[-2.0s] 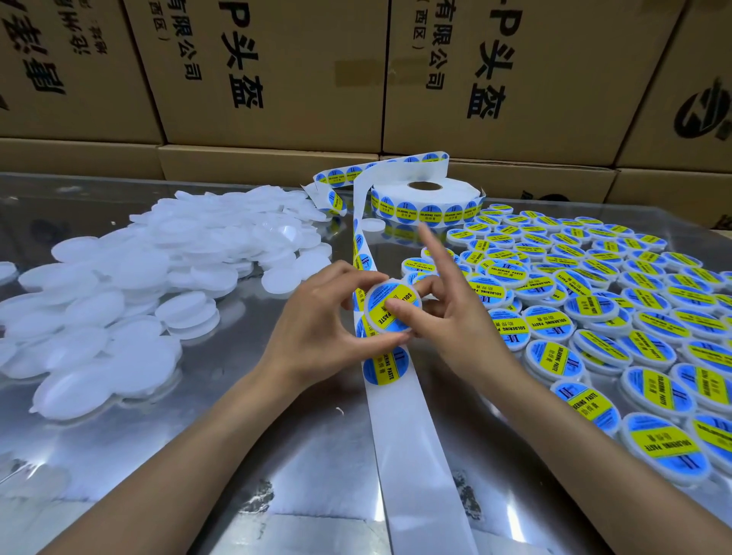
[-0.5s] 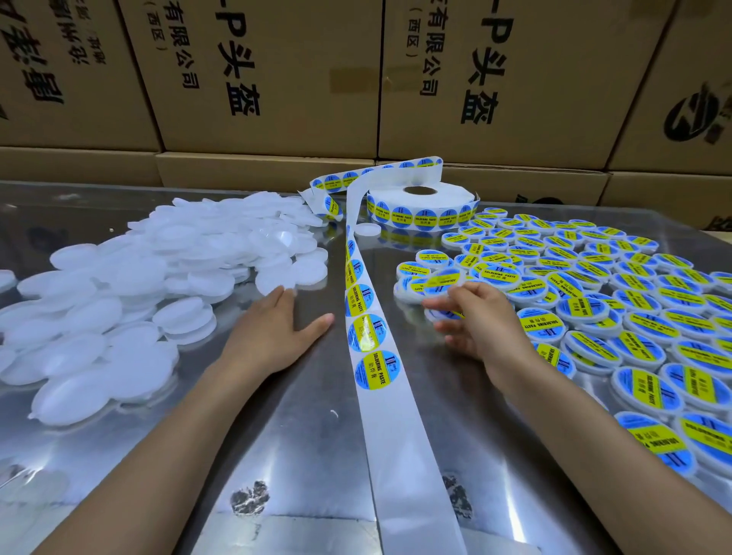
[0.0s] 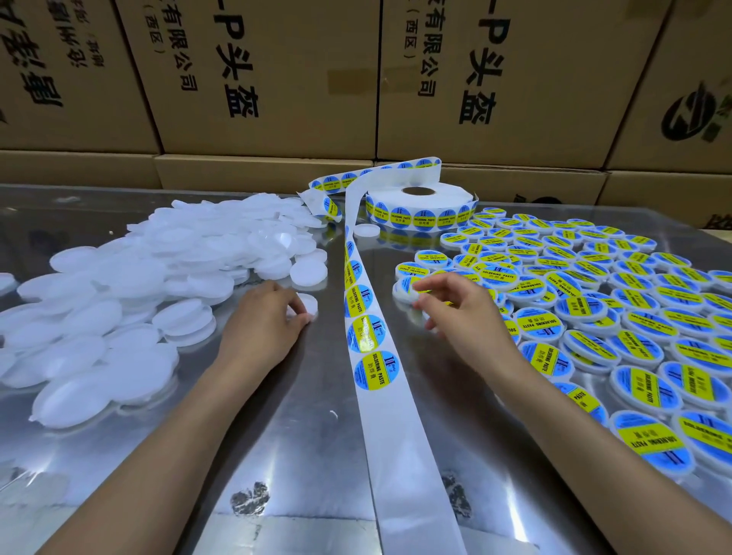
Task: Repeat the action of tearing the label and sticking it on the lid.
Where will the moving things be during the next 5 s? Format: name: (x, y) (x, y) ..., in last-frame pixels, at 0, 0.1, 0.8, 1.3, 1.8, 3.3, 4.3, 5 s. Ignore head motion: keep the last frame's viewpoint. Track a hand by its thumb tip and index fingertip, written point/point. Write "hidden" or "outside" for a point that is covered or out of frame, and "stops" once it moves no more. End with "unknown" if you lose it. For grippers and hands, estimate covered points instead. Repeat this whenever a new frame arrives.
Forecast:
round white plastic lid: (301, 306) (303, 301) hidden hidden hidden (345, 287) (384, 310) (393, 311)
round blue and yellow label: (376, 370) (376, 370) (381, 358) (379, 345) (389, 353) (390, 294) (386, 310) (393, 311)
left hand: (309, 309)/(302, 311) (308, 299)/(303, 307) (378, 348)/(369, 332) (380, 355)/(363, 345) (394, 386)/(388, 341) (364, 314)/(355, 245) (400, 336)/(385, 280) (412, 340)/(393, 287)
right hand: (415, 300)/(410, 290) (389, 315)/(384, 309) (374, 355)/(364, 322) (377, 341)/(373, 319) (394, 333)/(396, 337) (407, 287)/(396, 284) (397, 300)/(392, 302) (365, 320)/(371, 281)

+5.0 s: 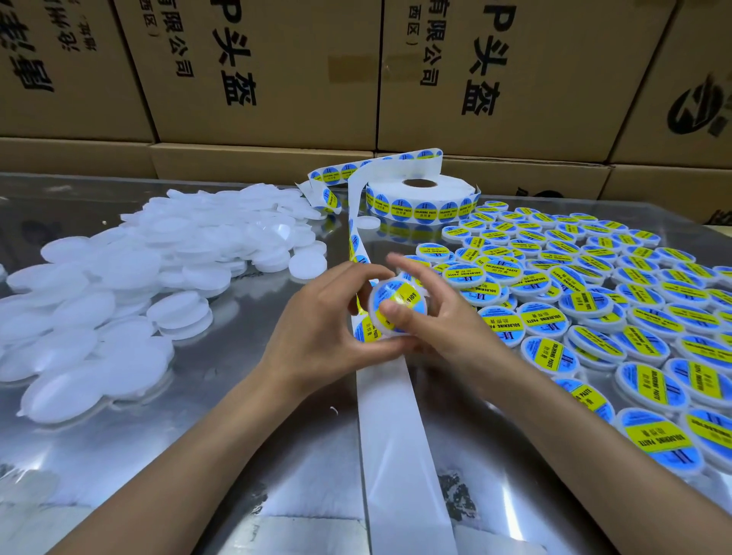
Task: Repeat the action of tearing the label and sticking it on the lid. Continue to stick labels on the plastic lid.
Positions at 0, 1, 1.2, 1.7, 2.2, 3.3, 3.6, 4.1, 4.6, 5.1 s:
round white plastic lid: (397, 306) (380, 294) (434, 268) (449, 280) stops
round white plastic lid: hidden hidden hidden hidden hidden (308, 313) (308, 313) (308, 322) (320, 294) (378, 302)
long label backing strip: (383, 372) (383, 372) (383, 372) (383, 372) (370, 360) (382, 373) (385, 373) (379, 361) stops
round blue and yellow label: (397, 306) (380, 294) (434, 268) (449, 280) stops
round blue and yellow label: (368, 330) (368, 330) (368, 330) (368, 330) (368, 330) (374, 337) (383, 330) (398, 317) (387, 301) (389, 300)
left hand: (416, 336)/(396, 280) (389, 320)/(366, 268) (316, 292)/(289, 265) (291, 312)/(257, 307) (344, 323)/(322, 323) (389, 361)/(390, 312) (393, 351)/(394, 324) (312, 321)/(302, 296) (327, 284)/(337, 281) (365, 288)/(392, 282)
right hand: (367, 315)/(374, 274) (385, 289)/(405, 323) (439, 270)/(450, 295) (461, 284)/(473, 262) (376, 337)/(361, 313) (376, 339)/(370, 317) (388, 317)/(388, 318) (407, 279)/(389, 303) (395, 291)/(391, 298) (397, 286)/(394, 294)

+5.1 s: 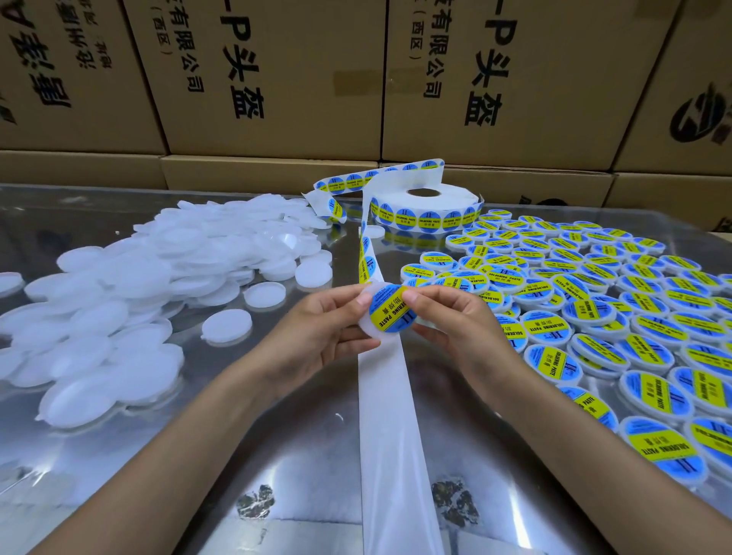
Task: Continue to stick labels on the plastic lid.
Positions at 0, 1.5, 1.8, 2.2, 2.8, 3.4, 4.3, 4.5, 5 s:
round white plastic lid: (382, 310) (388, 303) (408, 310) (413, 314) (408, 291) (453, 283) stops
long label backing strip: (383, 368) (383, 368) (383, 368) (383, 368) (373, 366) (377, 369) (395, 384) (393, 383) (391, 376)
round blue and yellow label: (391, 309) (388, 303) (408, 310) (413, 314) (408, 291) (453, 283) stops
round blue and yellow label: (368, 306) (368, 306) (368, 306) (368, 306) (368, 306) (368, 306) (393, 345) (392, 341) (386, 332)
left hand: (369, 297)/(396, 291) (372, 292)/(398, 288) (383, 300)/(410, 303) (388, 303)/(420, 302) (379, 304)/(386, 304) (402, 367)/(403, 327) (401, 369)/(393, 327) (399, 365)/(381, 338) (404, 345)/(363, 350)
right hand: (401, 295)/(398, 302) (377, 310)/(403, 263) (369, 317)/(383, 312) (427, 267)/(415, 324) (410, 288)/(417, 306) (459, 281)/(466, 274) (380, 354)/(387, 325) (379, 349)/(392, 338) (390, 327)/(384, 324)

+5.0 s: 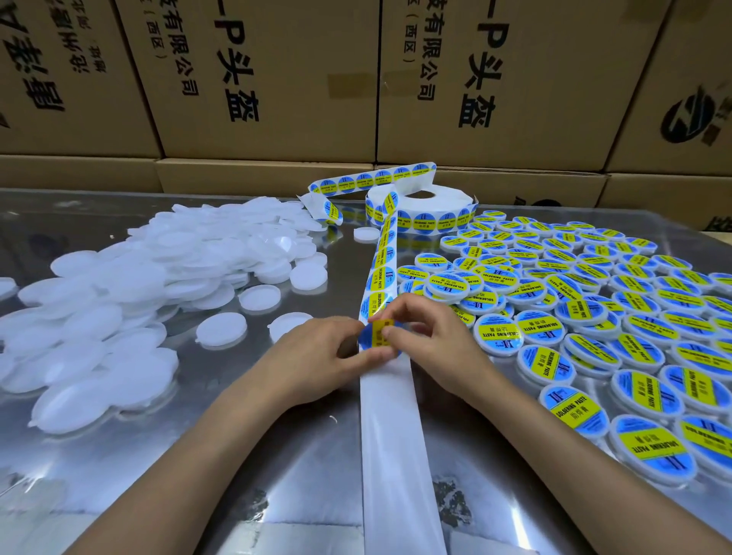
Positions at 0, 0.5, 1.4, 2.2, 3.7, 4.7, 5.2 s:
round white plastic lid: (291, 328) (291, 328) (312, 314) (376, 321) (391, 311) (393, 309) (494, 274)
long label backing strip: (385, 378) (401, 375) stops
round blue and yellow label: (379, 334) (397, 300) (397, 311) (386, 314) (390, 311) (393, 309) (494, 274)
left hand: (398, 347)/(358, 352) (403, 342)/(402, 361) (316, 304)/(309, 317) (360, 294)/(378, 307) (370, 291)/(392, 301) (368, 294)/(377, 303) (408, 381)/(412, 329)
right hand: (384, 329)/(378, 326) (407, 294)/(408, 295) (407, 298)/(402, 295) (396, 302)/(394, 307) (379, 299)/(391, 264) (403, 281)/(405, 335) (491, 270)/(493, 281)

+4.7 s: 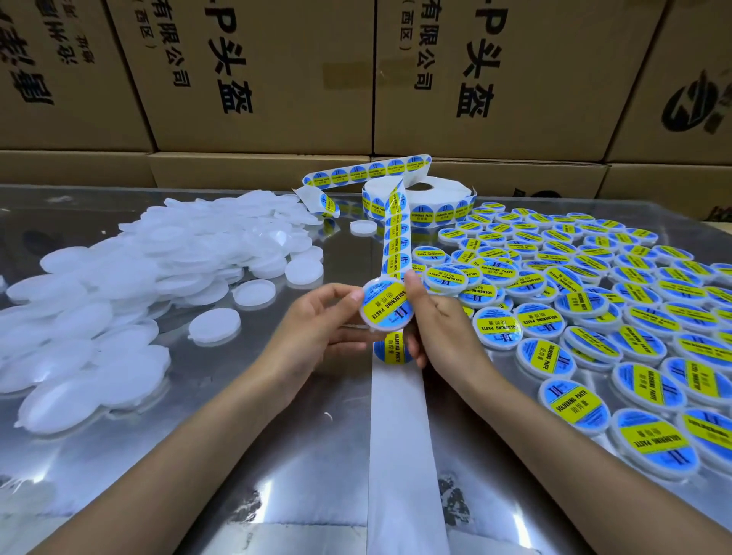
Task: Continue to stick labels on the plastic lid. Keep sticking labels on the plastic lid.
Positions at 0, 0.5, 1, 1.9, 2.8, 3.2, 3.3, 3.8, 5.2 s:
round white plastic lid: (387, 304) (492, 266) (478, 257) stops
round white plastic lid: (214, 326) (214, 326) (214, 326) (214, 326) (220, 321) (329, 333) (337, 336) hidden (362, 318)
long label backing strip: (396, 373) (397, 370) (362, 371) (375, 365) (386, 372) (396, 366) stops
round blue and yellow label: (387, 304) (492, 266) (478, 257) stops
round blue and yellow label: (393, 348) (393, 348) (393, 348) (393, 348) (393, 348) (392, 334) (393, 331) (388, 336) (381, 318)
left hand: (363, 288)/(373, 297) (405, 376)/(409, 324) (382, 341)/(379, 335) (392, 348)/(391, 332) (316, 325)/(282, 300) (358, 331)/(357, 312) (370, 333)/(370, 299) (377, 349)/(381, 322) (381, 346)/(366, 298)
right hand: (400, 275)/(402, 330) (489, 262)/(491, 274) (408, 300)/(400, 269) (411, 302)/(403, 286) (380, 361)/(373, 313) (388, 343)/(383, 311) (387, 341)/(388, 314) (386, 333)/(387, 321) (393, 304)/(390, 309)

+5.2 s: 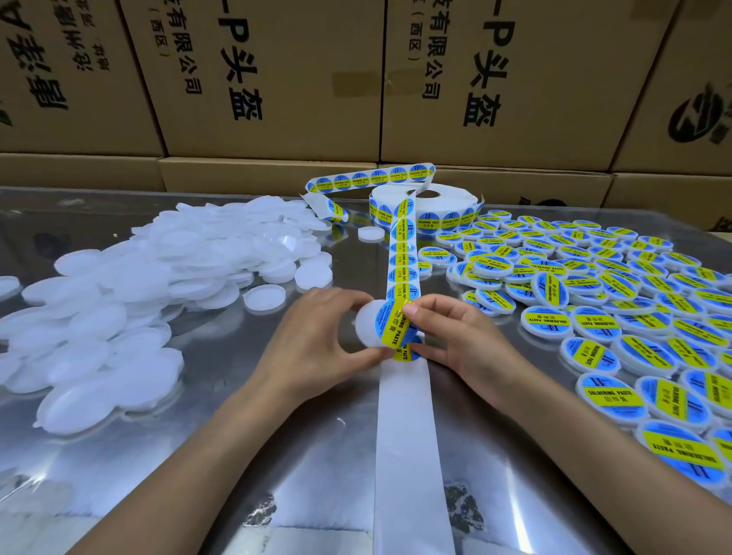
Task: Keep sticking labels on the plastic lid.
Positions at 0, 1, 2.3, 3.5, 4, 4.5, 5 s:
round white plastic lid: (377, 324) (390, 335) (394, 319) (461, 315) stops
round white plastic lid: (264, 299) (264, 299) (264, 299) (285, 300) (368, 323) (325, 370) (325, 370)
round blue and yellow label: (396, 324) (390, 335) (394, 319) (461, 315) stops
left hand: (393, 352)/(377, 304) (413, 360)/(386, 321) (414, 343)/(397, 291) (332, 320)/(297, 297) (369, 316)/(359, 323) (380, 326)/(371, 319) (406, 376)/(403, 343)
right hand: (406, 310)/(402, 316) (388, 323)/(393, 314) (402, 295)/(404, 326) (437, 316)/(439, 307) (396, 353)/(395, 316) (398, 354)/(400, 331) (414, 288)/(422, 347)

